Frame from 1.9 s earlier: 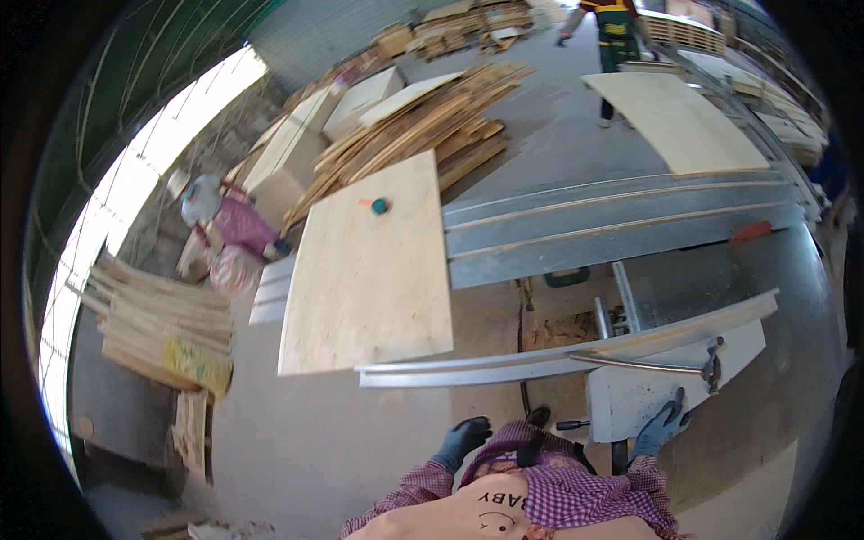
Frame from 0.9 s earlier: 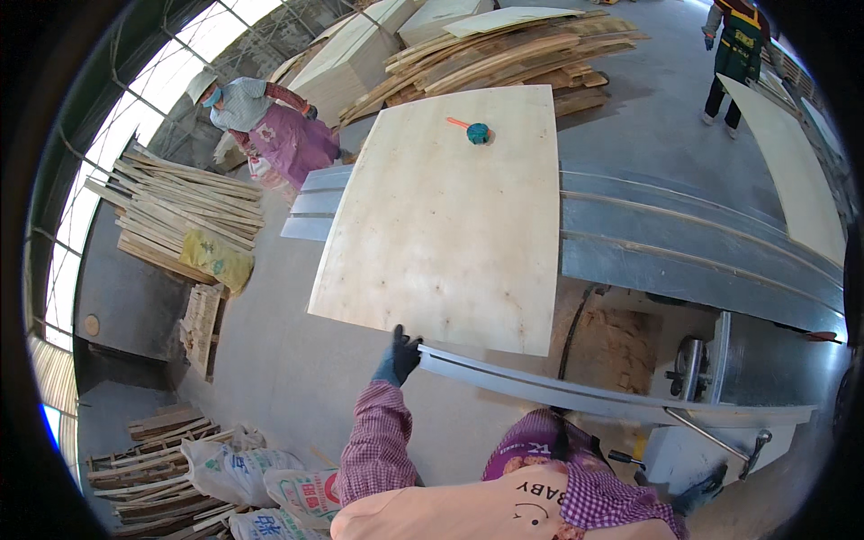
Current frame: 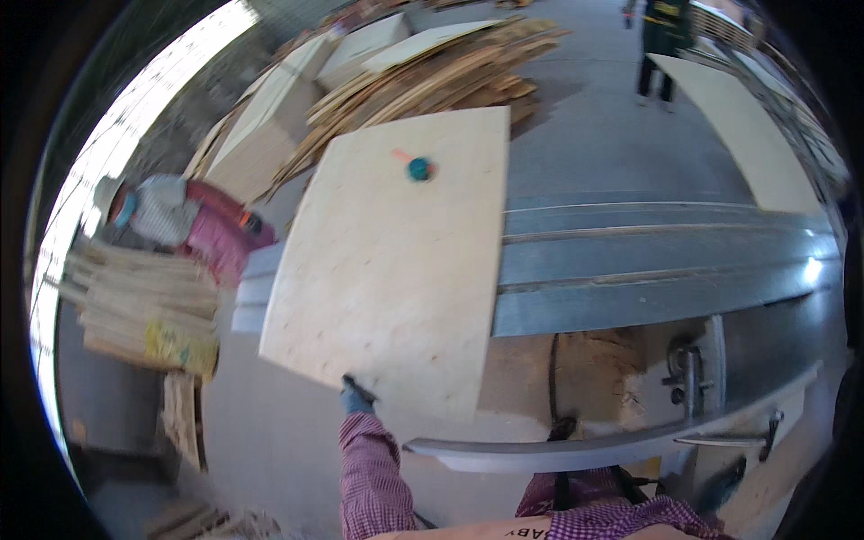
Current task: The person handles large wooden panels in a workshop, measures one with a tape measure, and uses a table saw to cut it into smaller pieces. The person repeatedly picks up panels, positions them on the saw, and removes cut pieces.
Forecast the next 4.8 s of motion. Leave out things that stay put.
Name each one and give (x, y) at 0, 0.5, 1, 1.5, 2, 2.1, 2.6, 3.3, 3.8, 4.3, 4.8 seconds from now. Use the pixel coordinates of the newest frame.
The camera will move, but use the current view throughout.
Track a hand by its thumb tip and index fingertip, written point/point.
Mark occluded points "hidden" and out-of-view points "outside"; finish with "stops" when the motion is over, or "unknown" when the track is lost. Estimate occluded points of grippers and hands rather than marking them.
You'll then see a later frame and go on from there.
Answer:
large knotty plywood panel: (398, 256) (393, 249) (396, 253) (400, 259) (384, 266) (387, 265) (387, 284) (369, 291) (369, 294) (369, 292) (354, 292)
aluminum saw rip fence: (648, 440) (676, 430) (655, 431) (648, 430) (642, 430) (637, 432) (631, 435) (585, 484) (565, 480) (563, 472) (563, 472)
left hand: (340, 377)/(356, 378) (375, 382)/(395, 381) (394, 382)/(410, 377) (399, 379)/(412, 385) (400, 385)/(412, 388) (398, 393)/(412, 399) (369, 415)/(380, 418) (396, 413)/(426, 419) (354, 389)/(367, 375) (351, 389)/(367, 377) (297, 381)/(306, 374)
right hand: (735, 463)/(743, 453) (720, 474)/(730, 465) (726, 466)/(734, 454) unknown

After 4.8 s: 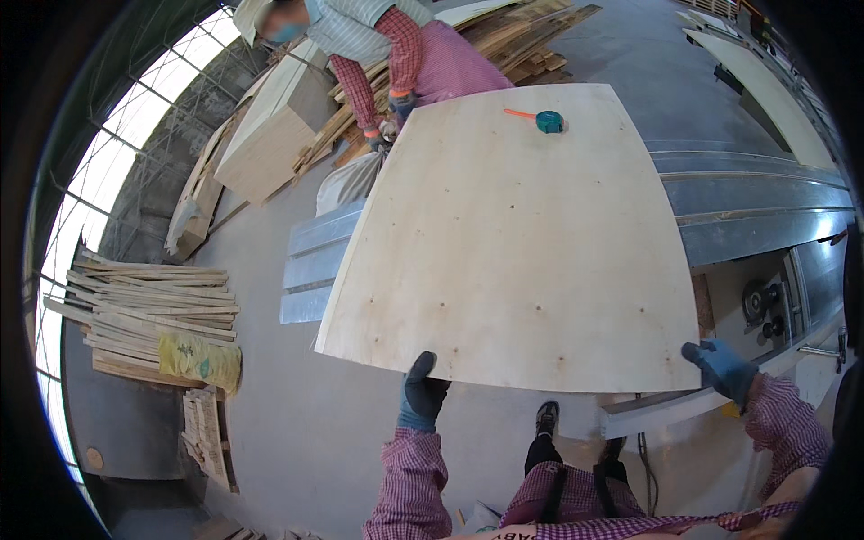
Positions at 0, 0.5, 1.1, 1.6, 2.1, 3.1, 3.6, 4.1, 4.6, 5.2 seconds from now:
large knotty plywood panel: (510, 229) (515, 294) (540, 337) (568, 295) (599, 291) (579, 264) stops
long brown wooden plank: hidden hidden hidden hidden hidden (492, 121) (492, 121) (492, 121) (483, 128) (438, 69)
left hand: (425, 359)/(432, 349) (420, 464)/(427, 448) (488, 496)/(503, 486) (463, 488)/(485, 489) (328, 412)/(349, 404) (273, 225)/(285, 228) (320, 176)/(326, 183) (417, 168)/(415, 170) (426, 172)/(427, 177) (332, 138)/(329, 142)
right hand: (682, 348)/(682, 360) (709, 470)/(705, 474) (734, 445)/(729, 437) (752, 451)/(748, 447) (641, 470)/(676, 475) (350, 277)/(359, 258) (340, 226)/(349, 215) (433, 181)/(443, 195) (438, 166)/(442, 176) (444, 87)/(440, 96)

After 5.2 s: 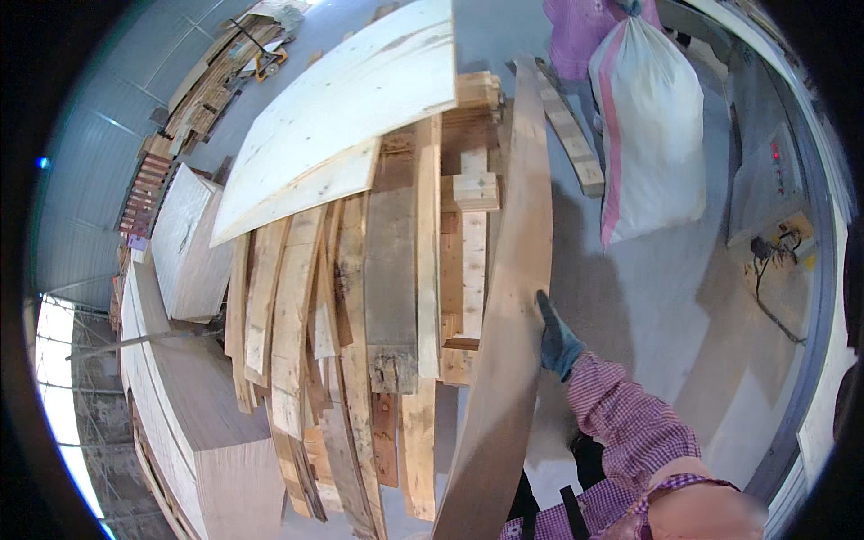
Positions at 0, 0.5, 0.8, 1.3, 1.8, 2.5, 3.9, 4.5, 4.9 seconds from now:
large knotty plywood panel: (823, 412) (823, 412) (823, 412) (823, 412) (823, 412) (823, 412) (824, 334) (842, 319) (837, 344)
long brown wooden plank: (520, 270) (482, 313) (466, 309) (503, 68) stops
left hand: outside outside (463, 522)/(453, 524) (445, 497)/(428, 493) (506, 453)/(482, 433) (539, 309)/(537, 308) (628, 141)/(598, 103) (751, 207)/(744, 203) (782, 262)/(768, 266)
right hand: (548, 295)/(521, 307) (495, 363)/(496, 365) (472, 356)/(482, 355) (518, 376)/(529, 365) (767, 350)/(776, 333) (795, 344)/(773, 351) (787, 360)/(769, 358) (800, 331)/(781, 330) (806, 412)/(798, 404)

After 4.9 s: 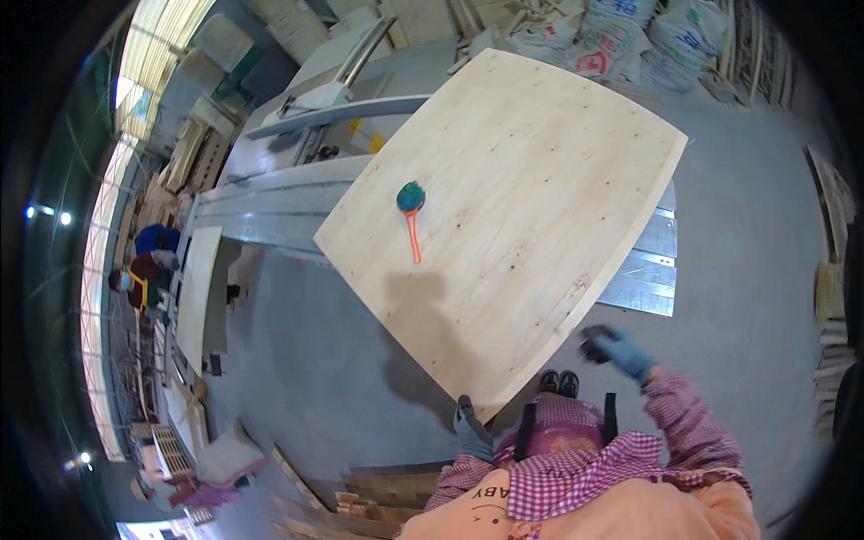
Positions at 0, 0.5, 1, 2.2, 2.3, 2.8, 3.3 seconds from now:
large knotty plywood panel: (502, 223) (558, 186) (608, 168) (653, 175) (649, 182) (643, 146) (643, 146)
left hand: (465, 398)/(469, 391) (537, 284)/(499, 274) (662, 236)/(633, 221) (690, 174)/(702, 194) (699, 182)/(711, 202) (574, 62)/(569, 70) (386, 49)/(370, 55)
right hand: (595, 339)/(587, 336) (735, 258)/(732, 245) (730, 123)/(720, 110) (636, 21)/(630, 23) (631, 25)/(630, 29) (551, 23)/(556, 24) (388, 44)/(385, 50)

